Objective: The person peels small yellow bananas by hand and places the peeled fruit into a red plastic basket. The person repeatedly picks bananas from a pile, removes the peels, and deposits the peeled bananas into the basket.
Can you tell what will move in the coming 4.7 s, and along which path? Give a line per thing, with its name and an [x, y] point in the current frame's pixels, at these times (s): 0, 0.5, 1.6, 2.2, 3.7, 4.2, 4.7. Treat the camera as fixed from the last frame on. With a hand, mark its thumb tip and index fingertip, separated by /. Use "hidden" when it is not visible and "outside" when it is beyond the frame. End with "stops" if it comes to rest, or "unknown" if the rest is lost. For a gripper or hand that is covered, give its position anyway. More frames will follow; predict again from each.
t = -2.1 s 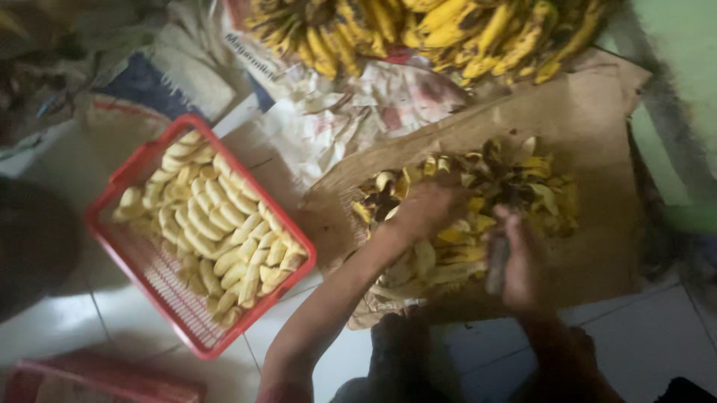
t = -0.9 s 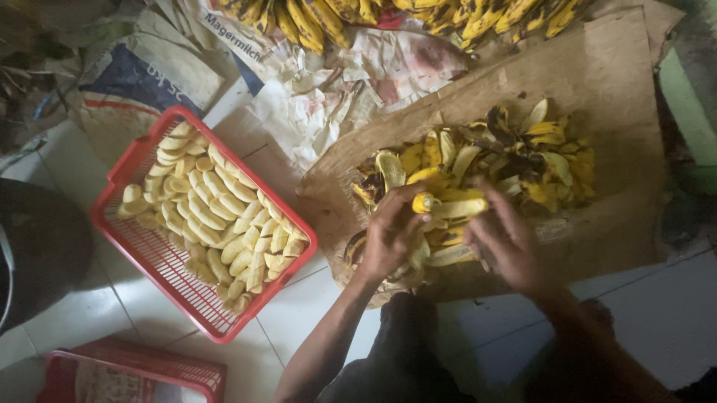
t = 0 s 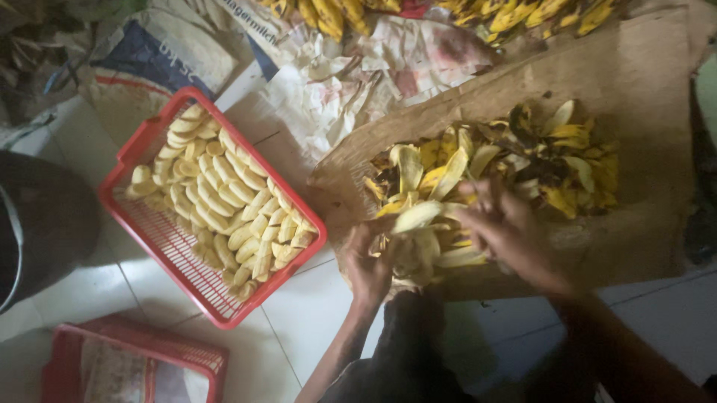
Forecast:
small knife with dark handle: [486, 226] [448, 260] [419, 274] hidden [490, 238] [514, 248] [494, 237]
small yellow banana: [412, 218] [367, 221] [369, 216] [361, 235] [215, 189] hidden hidden
left hand: [401, 240]/[391, 227] [377, 235]/[379, 218] [365, 216]/[377, 216] [356, 240]/[366, 232] [230, 192]/[214, 175] [455, 194]/[468, 157] [476, 221]/[480, 183]
right hand: [463, 209]/[462, 194] [435, 233]/[419, 214] [402, 260]/[403, 216] [397, 266]/[391, 258] [491, 202]/[479, 185] [538, 216]/[518, 204] [495, 232]/[504, 200]

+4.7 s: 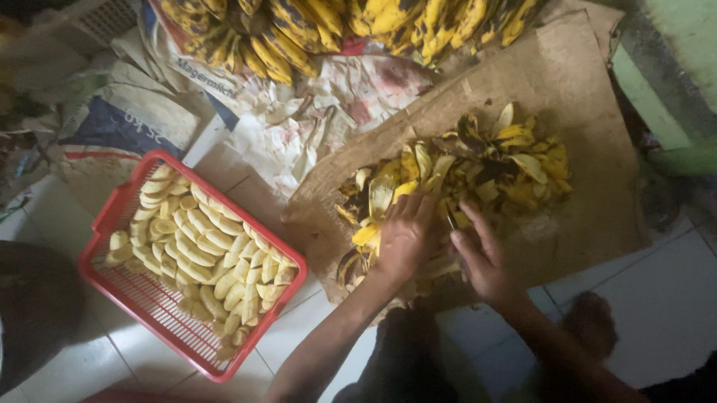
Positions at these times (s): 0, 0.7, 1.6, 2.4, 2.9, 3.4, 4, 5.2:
small knife with dark handle: [458, 238] [447, 262] [410, 202] [428, 262] [388, 289] [380, 285] [385, 287] hidden
small yellow banana: [423, 215] [412, 245] [394, 266] [360, 263] [342, 248] [348, 251] [351, 253] [267, 277]
left hand: [439, 226]/[436, 191] [418, 254]/[409, 230] [402, 293]/[398, 274] [373, 273]/[360, 250] [342, 263]/[352, 242] [346, 264]/[351, 243] [349, 257]/[359, 246] [273, 285]/[269, 271]
right hand: [458, 233]/[462, 203] [460, 261]/[444, 229] [403, 202]/[399, 178] [407, 263]/[397, 231] [373, 273]/[364, 233] [368, 275]/[362, 231] [373, 267]/[367, 233] [400, 284]/[393, 241]

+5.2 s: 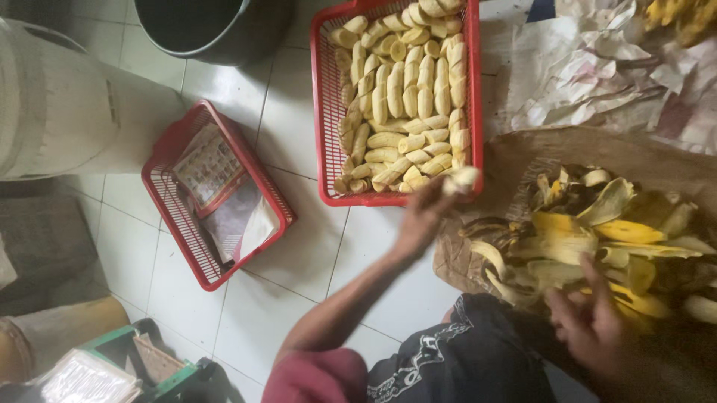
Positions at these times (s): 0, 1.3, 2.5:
small yellow banana: hidden [656, 319] [624, 309]
left hand: [463, 193]/[461, 178] [642, 339]/[690, 321] [620, 332]/[636, 301]
right hand: [558, 298]/[585, 260] [629, 362]/[638, 343] [649, 357]/[639, 314]

